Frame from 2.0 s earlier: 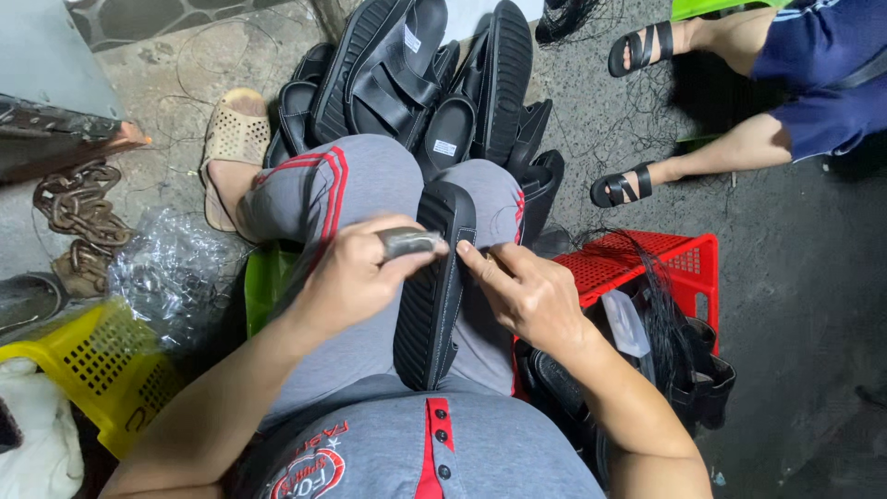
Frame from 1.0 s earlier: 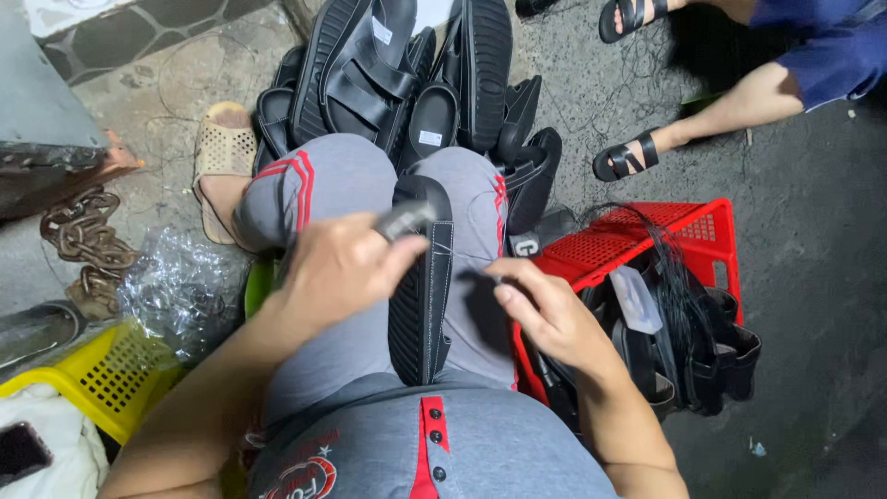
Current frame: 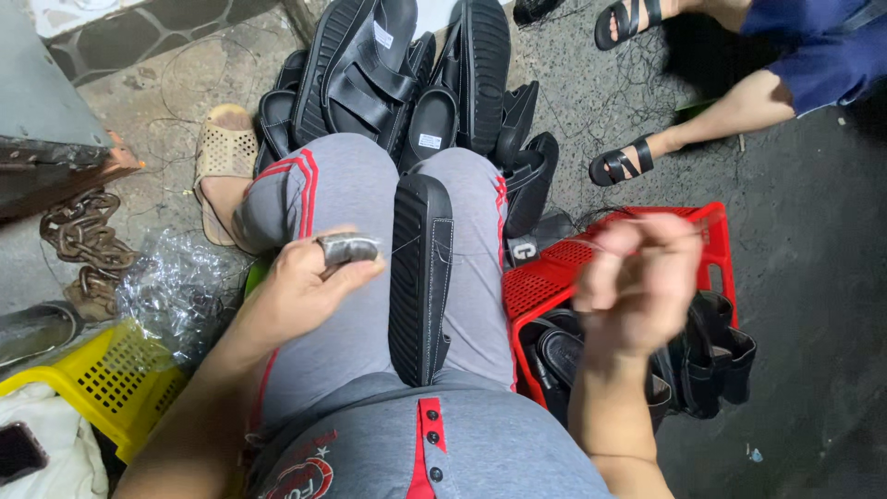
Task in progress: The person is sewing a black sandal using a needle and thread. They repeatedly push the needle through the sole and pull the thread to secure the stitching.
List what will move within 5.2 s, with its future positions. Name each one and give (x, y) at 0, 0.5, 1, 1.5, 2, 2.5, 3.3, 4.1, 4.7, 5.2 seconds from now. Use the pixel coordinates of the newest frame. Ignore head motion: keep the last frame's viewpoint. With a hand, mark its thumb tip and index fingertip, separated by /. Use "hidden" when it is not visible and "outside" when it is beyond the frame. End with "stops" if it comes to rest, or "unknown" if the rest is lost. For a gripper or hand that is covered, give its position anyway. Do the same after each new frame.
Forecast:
wooden-handled stitching awl: (617, 254) (491, 278) (520, 259) (491, 222) (463, 246) (465, 241) (468, 241) (462, 233) (459, 240) (454, 238)
black sewing thread: (478, 255) (443, 257) (445, 246) (414, 168) (419, 230) (419, 230) (419, 230) hidden hidden (410, 234)
left hand: (382, 264)/(369, 276) (419, 167)/(433, 196) (460, 126)/(468, 155) (408, 7)/(419, 40) (421, 253)/(426, 160) (426, 269)/(431, 174) (430, 267)/(432, 178) (436, 254)/(428, 173) (428, 267)/(422, 182) (418, 256)/(398, 216)
right hand: (634, 264)/(639, 223) (459, 278)/(458, 273) (476, 264)/(476, 261) (472, 219)/(470, 211) (471, 263)/(449, 230) (479, 260)/(450, 229) (485, 258)/(447, 232) (463, 249)/(439, 231) (466, 255)/(437, 234) (449, 252)/(433, 236)

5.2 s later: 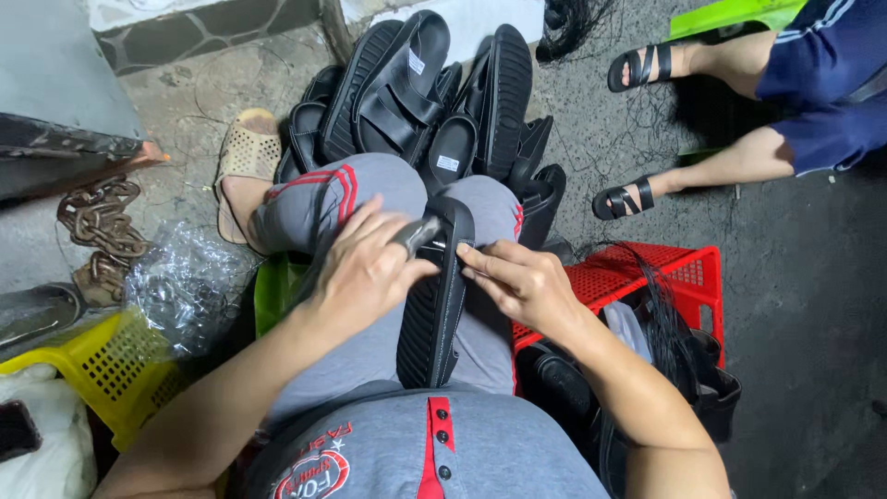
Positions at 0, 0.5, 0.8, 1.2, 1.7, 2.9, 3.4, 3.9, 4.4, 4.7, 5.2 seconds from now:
wooden-handled stitching awl: (474, 259) (474, 259) (478, 256) (528, 311) (501, 295) (499, 287) (500, 254) (491, 256) (489, 249) (483, 246) (479, 249)
black sewing thread: (431, 251) (431, 252) (435, 253) (462, 256) (489, 253) (462, 263) (440, 200) (440, 243) (438, 248) (437, 251) (435, 256)
left hand: (437, 273)/(422, 234) (432, 246)/(432, 248) (431, 256)/(423, 257) (419, 227)/(390, 242) (458, 276)/(424, 292) (447, 165)/(455, 196) (454, 51)/(452, 81) (443, 272)/(453, 188) (453, 275)/(449, 199) (455, 272)/(446, 197) (415, 267)/(394, 269)
right hand: (468, 272)/(454, 256) (472, 272)/(457, 255) (485, 275)/(463, 253) (520, 352)/(507, 267) (497, 305)/(492, 282) (476, 292)/(471, 288) (485, 258)/(481, 242) (493, 275)/(474, 246) (508, 265)/(472, 244) (488, 257)/(464, 242) (478, 263)/(463, 246)

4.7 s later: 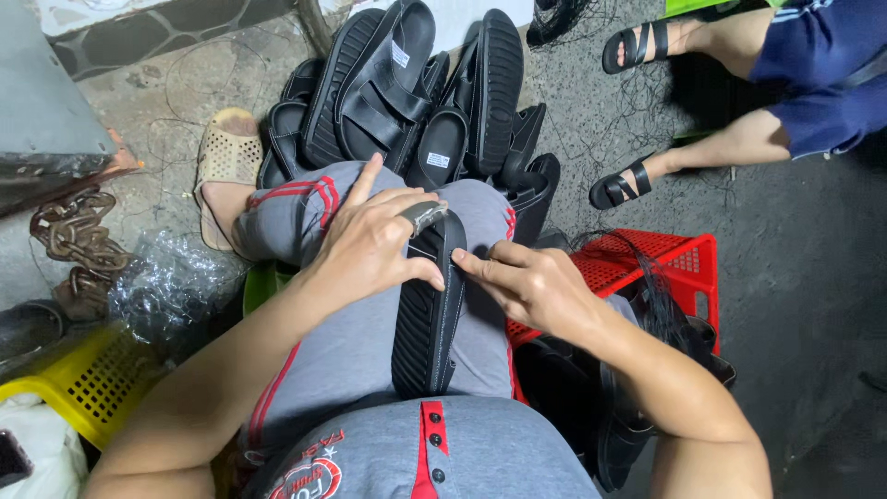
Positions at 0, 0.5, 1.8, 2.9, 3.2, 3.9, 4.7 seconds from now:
wooden-handled stitching awl: (475, 263) (471, 267) (475, 270) (466, 266) (479, 271) (507, 290) (488, 292)
black sewing thread: (427, 270) (426, 274) (429, 273) (422, 270) (433, 272) (479, 282) (469, 290)
left hand: (448, 290)/(436, 211) (405, 287)/(384, 289) (436, 280)/(429, 280) (432, 277)/(425, 274) (433, 269)/(426, 268) (460, 282)/(441, 286) (444, 299)/(413, 314)
right hand: (482, 275)/(455, 260) (471, 281)/(455, 265) (494, 285)/(460, 267) (466, 277)/(447, 265) (499, 286)/(467, 267) (506, 302)/(494, 289) (484, 304)/(477, 291)

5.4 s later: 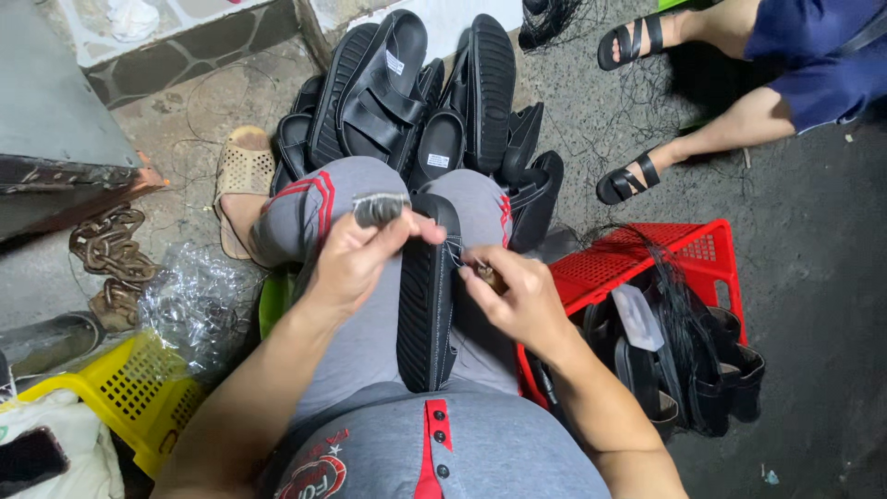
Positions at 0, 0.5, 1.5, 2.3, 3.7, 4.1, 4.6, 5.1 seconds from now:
wooden-handled stitching awl: (484, 273) (492, 240) (472, 238) (463, 233) (514, 242) (473, 255) (478, 261) (483, 262)
black sewing thread: (452, 249) (445, 233) (425, 291) (419, 254) (458, 237) (448, 248) (449, 272) (447, 282)
left hand: (408, 219)/(419, 234) (472, 46)/(475, 63) (433, 269)/(435, 191) (407, 259)/(392, 261) (468, 233)/(419, 249) (425, 221)/(392, 240) (379, 247)/(345, 272) (395, 252)/(392, 263)
right hand: (463, 273)/(464, 258) (459, 257)/(461, 259) (495, 258)/(454, 227) (459, 243)/(444, 230) (517, 250)/(497, 239) (488, 267)/(476, 257) (484, 271)/(472, 254) (484, 274)/(473, 255)

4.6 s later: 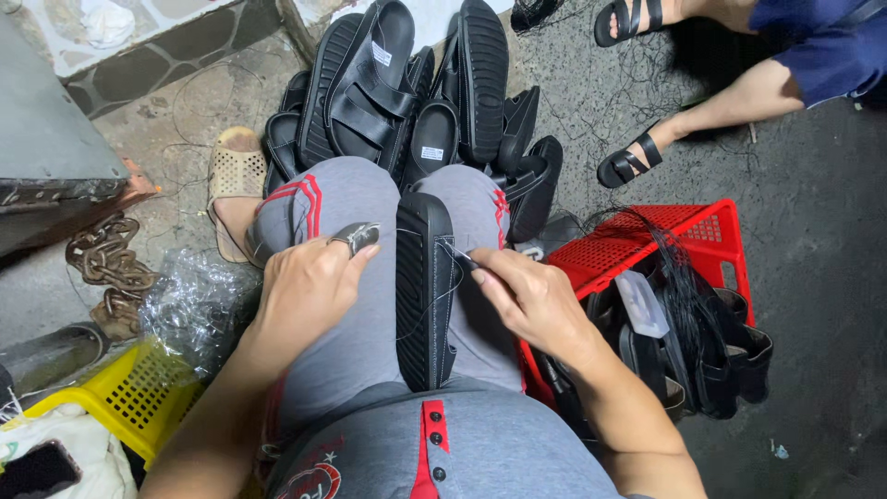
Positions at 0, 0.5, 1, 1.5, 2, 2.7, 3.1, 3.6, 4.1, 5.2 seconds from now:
wooden-handled stitching awl: (471, 263) (476, 265) (466, 267) (463, 268) (461, 270) (467, 268) (467, 265) (631, 245) (466, 276) (495, 250)
black sewing thread: (443, 274) (440, 286) (440, 284) (439, 287) (437, 291) (438, 291) (438, 287) (483, 252) (440, 247) hidden
left hand: (370, 253)/(337, 280) (385, 260)/(382, 271) (393, 268)/(399, 276) (383, 265)/(391, 272) (376, 257)/(385, 262) (377, 250)/(393, 257) (370, 247)/(384, 255) (389, 209)/(409, 221) (437, 152)/(451, 170) (355, 86)/(326, 94)
right hand: (478, 273)/(465, 256) (477, 277)/(466, 257) (471, 282)/(464, 264) (467, 284)/(461, 266) (471, 286)/(465, 268) (473, 286)/(468, 265) (468, 281)/(465, 262) (642, 199)/(619, 189) (451, 272)/(446, 261) (492, 263)/(480, 221)

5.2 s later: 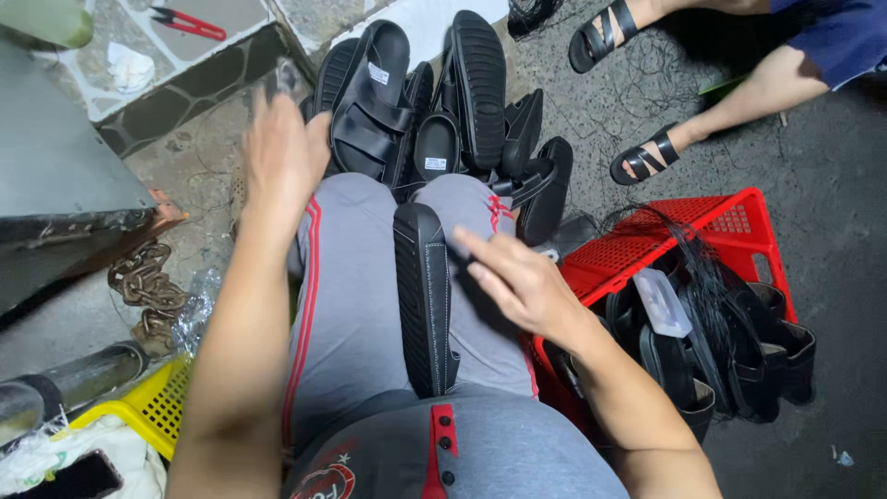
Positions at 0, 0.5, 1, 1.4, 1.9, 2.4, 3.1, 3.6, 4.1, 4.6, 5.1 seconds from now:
wooden-handled stitching awl: (478, 256) (451, 255) (448, 246) (437, 250) (438, 251) (441, 252) (452, 254) (474, 265) (465, 271) (462, 269) (467, 239)
black sewing thread: hidden hidden hidden hidden (405, 247) (403, 257) (417, 252) (437, 256) (444, 257) (442, 257) (443, 244)
left hand: (339, 110)/(314, 119) (419, 282)/(414, 205) (426, 274)/(414, 204) (415, 270)/(392, 202) (393, 246)/(372, 254) (403, 279)/(409, 272) (398, 253)/(389, 254) (402, 254)/(392, 264) (440, 264)/(407, 283) (438, 305)/(404, 310) (436, 303)/(407, 311)
right hand: (476, 269)/(462, 228) (465, 271)/(435, 253) (456, 260)/(430, 247) (434, 265)/(420, 253) (435, 265)/(423, 252) (437, 266)/(425, 255) (478, 266)/(451, 248) (471, 274)/(458, 258) (462, 281)/(458, 266) (459, 282)/(454, 265) (471, 243)/(466, 240)

